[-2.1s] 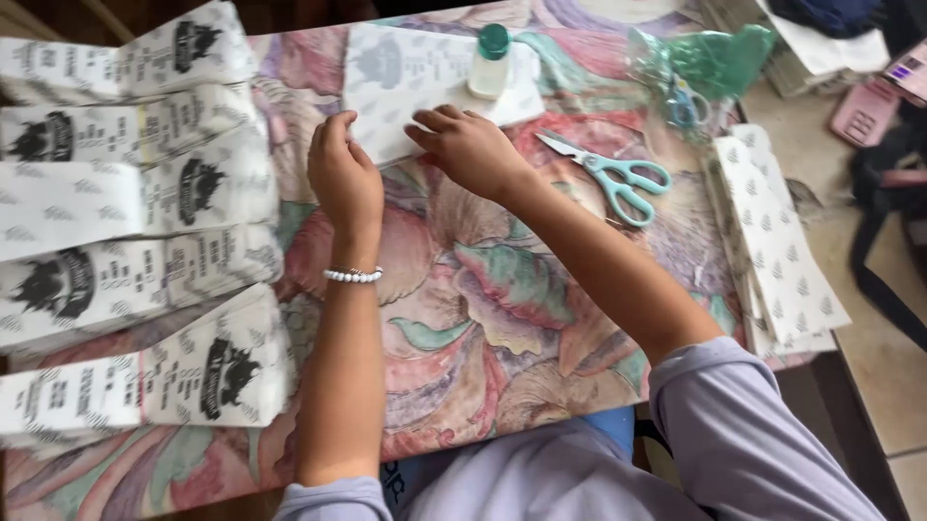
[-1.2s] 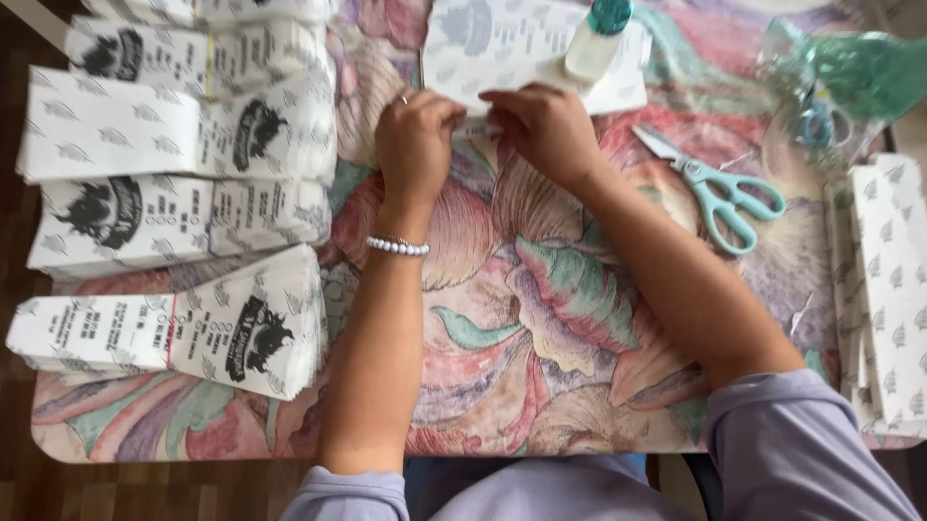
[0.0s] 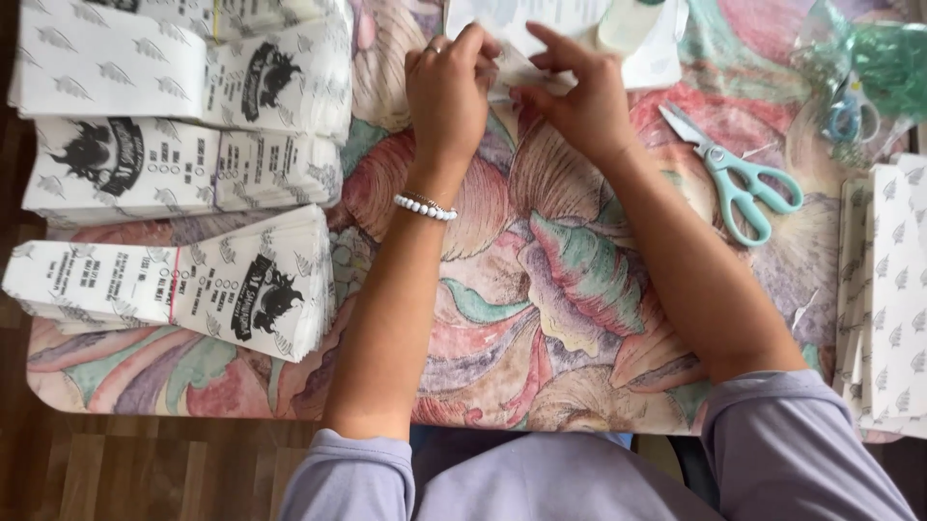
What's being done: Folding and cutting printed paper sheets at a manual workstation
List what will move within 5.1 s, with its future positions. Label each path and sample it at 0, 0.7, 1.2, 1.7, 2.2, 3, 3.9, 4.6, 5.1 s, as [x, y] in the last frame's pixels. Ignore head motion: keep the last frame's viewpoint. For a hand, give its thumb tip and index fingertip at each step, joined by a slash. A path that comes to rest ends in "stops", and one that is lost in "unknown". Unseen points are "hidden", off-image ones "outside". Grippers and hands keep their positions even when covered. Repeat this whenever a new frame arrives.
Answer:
bunch of white printed paper sheets: [543, 36] [527, 63] [469, 71] [565, 192] [581, 316] [657, 320] [641, 313] [631, 317] [616, 315]
left hand: [477, 67]/[494, 55] [470, 35]/[461, 61] [373, 90]/[363, 68] [437, 217]/[438, 181] [592, 257]/[570, 238] [606, 208]/[608, 194] [607, 194]/[602, 198] [603, 202]/[606, 198] [601, 222]/[603, 217]
right hand: [519, 91]/[532, 24] [561, 36]/outside [641, 32]/outside [706, 212]/[725, 162] [667, 286]/[714, 187] [653, 257]/[660, 229] [671, 246]/[682, 239] [663, 249]/[673, 232] [674, 240]/[680, 243]

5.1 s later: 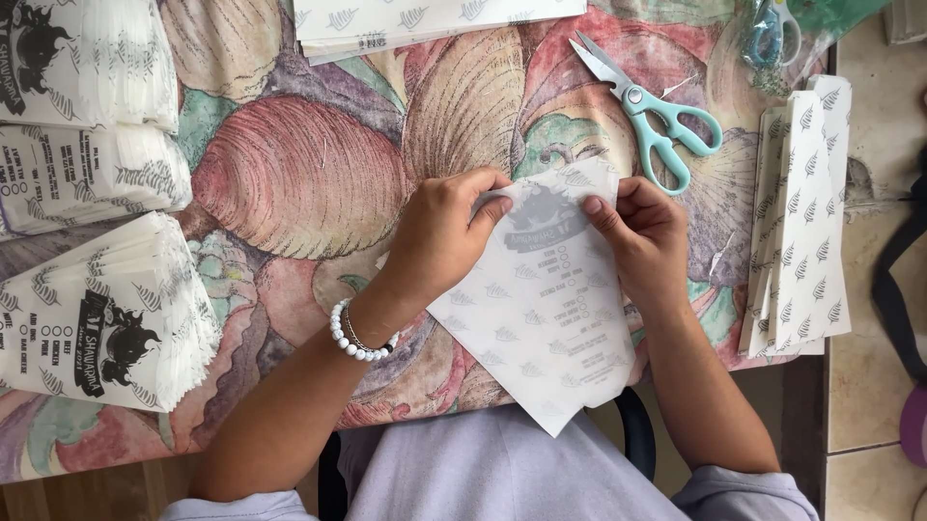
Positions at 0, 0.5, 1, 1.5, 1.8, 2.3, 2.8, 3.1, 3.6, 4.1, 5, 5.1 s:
mint-green handled scissors: [647, 109] [647, 109] [647, 109] [650, 107] [655, 109] [667, 121] [684, 168] [728, 231] [698, 236] stops
left hand: [507, 200]/[509, 192] [557, 199]/[537, 157] [578, 171]/[576, 159] [584, 210]/[578, 193] [593, 210]/[581, 196] [595, 208]/[586, 193] [600, 206]/[585, 209] [604, 211]/[591, 215] [600, 212]/[586, 219] [596, 210]/[586, 217] [594, 218]/[593, 206] [592, 217]/[590, 204]
right hand: [592, 203]/[599, 203] [601, 188]/[588, 209] [632, 210]/[614, 225] [673, 159]/[681, 95] [682, 173]/[683, 90] [670, 196]/[691, 114] [720, 223]/[695, 161] [773, 311]/[710, 220] [742, 284]/[694, 238] [739, 278]/[693, 228] [724, 280]/[689, 235] [725, 281]/[690, 235]

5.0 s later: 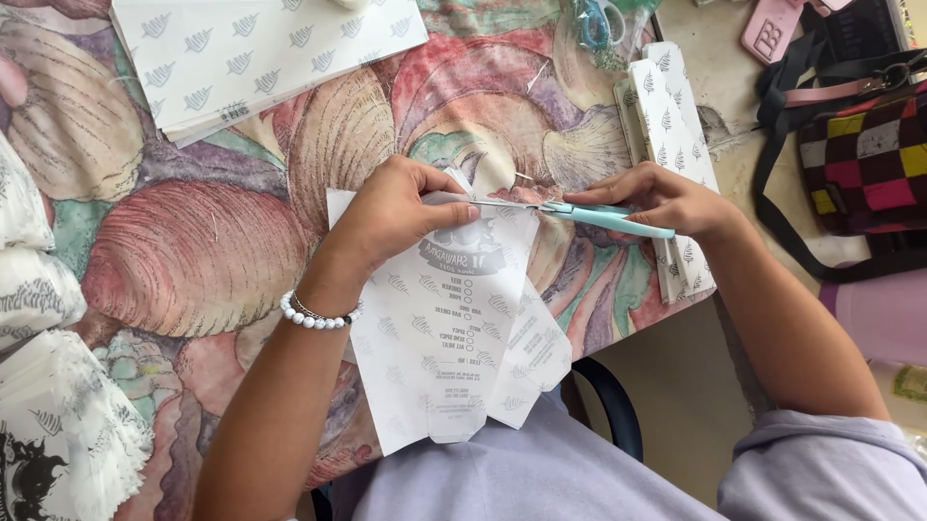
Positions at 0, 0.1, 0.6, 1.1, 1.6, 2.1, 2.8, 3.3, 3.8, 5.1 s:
mint-green handled scissors: [574, 213] [572, 213] [577, 211] [577, 209] [579, 208] [577, 210] [575, 209] [575, 208] [574, 207] [586, 189]
left hand: [477, 219]/[477, 208] [475, 218]/[473, 206] [475, 215]/[472, 205] [479, 213]/[469, 223] [478, 210]/[463, 224] [479, 210]/[468, 220] stops
right hand: [609, 241]/[570, 210] [611, 242]/[572, 210] [614, 239]/[572, 210] [623, 231]/[582, 210] [624, 232]/[579, 204] [622, 234]/[579, 205] [619, 228]/[579, 204] [619, 230]/[583, 211] [619, 234]/[584, 213] [630, 216]/[593, 186]

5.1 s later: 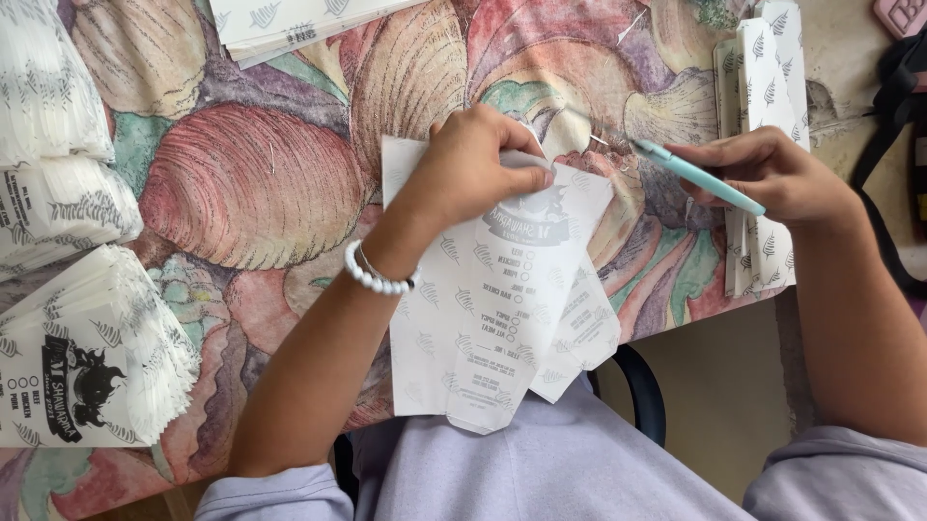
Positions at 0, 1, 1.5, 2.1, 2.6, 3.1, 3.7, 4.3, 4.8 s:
bunch of white printed paper sheets: [495, 287] [490, 283] [486, 277] [490, 284] [492, 295] [518, 292] [510, 291] stops
mint-green handled scissors: [669, 159] hidden hidden hidden [713, 154] [704, 154] [689, 169] stops
left hand: [550, 181]/[543, 176] [465, 218]/[440, 184] [463, 191]/[437, 140] [479, 177]/[449, 136] [522, 179]/[520, 167] [569, 195]/[556, 186] [568, 194]/[556, 195] stops

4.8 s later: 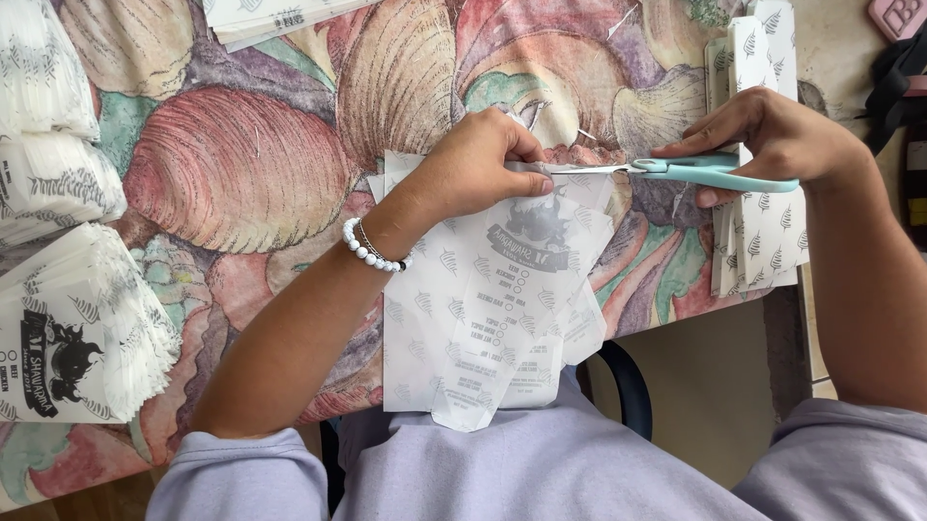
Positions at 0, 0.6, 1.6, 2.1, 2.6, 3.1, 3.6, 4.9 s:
mint-green handled scissors: [669, 169] [669, 169] [668, 171] [665, 171] [663, 170] [661, 171] [657, 173] [681, 79]
left hand: [550, 191]/[538, 189] [551, 190]/[534, 190] [550, 192]/[533, 193] [551, 191]/[532, 192] [553, 189]/[519, 190] [550, 194]/[516, 191] [550, 197]/[522, 194] [516, 200]/[498, 188]
right hand: [707, 210]/[657, 157] [710, 208]/[664, 158] [708, 213]/[664, 158] [704, 216]/[663, 158] [703, 217]/[660, 158] [699, 217]/[656, 160] [692, 217]/[651, 163] [692, 134]/[687, 66]

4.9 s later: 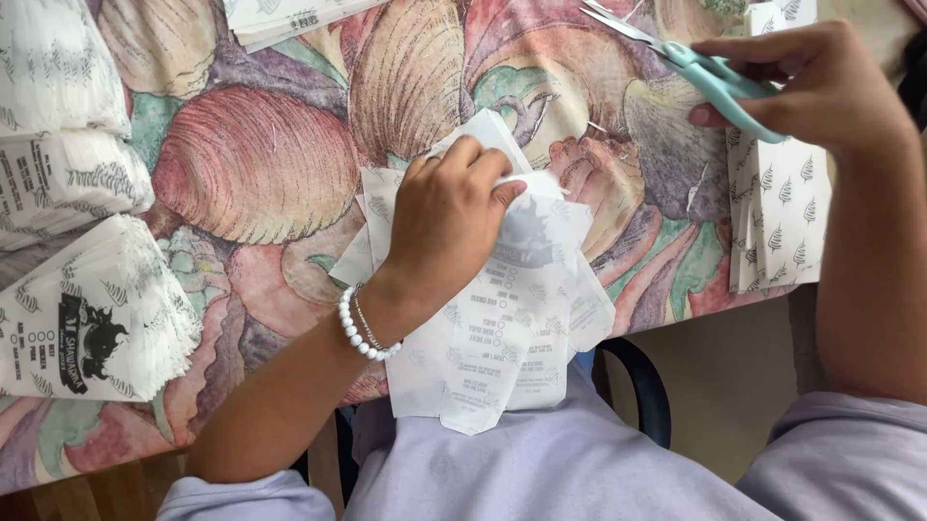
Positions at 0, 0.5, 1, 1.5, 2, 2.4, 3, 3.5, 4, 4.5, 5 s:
bunch of white printed paper sheets: [485, 282] [474, 283] [484, 289] [513, 284] [513, 280] [489, 262] stops
mint-green handled scissors: [690, 67] [518, 64] [666, 99] [616, 102] [629, 87] [641, 120] [710, 169] [697, 193] stops
left hand: [520, 190]/[502, 178] [455, 190]/[421, 159] [504, 165]/[508, 128] [551, 161]/[565, 118] [556, 155]/[538, 151] [567, 153]/[567, 139] [584, 151]/[574, 151] [583, 155]/[573, 158] stops
right hand: [701, 122]/[696, 52] [524, 130]/[509, 64] [688, 162]/[657, 73] [609, 178]/[601, 106] [608, 145]/[626, 88] [622, 175]/[633, 115] [715, 223]/[695, 158] [701, 236]/[681, 180] stops

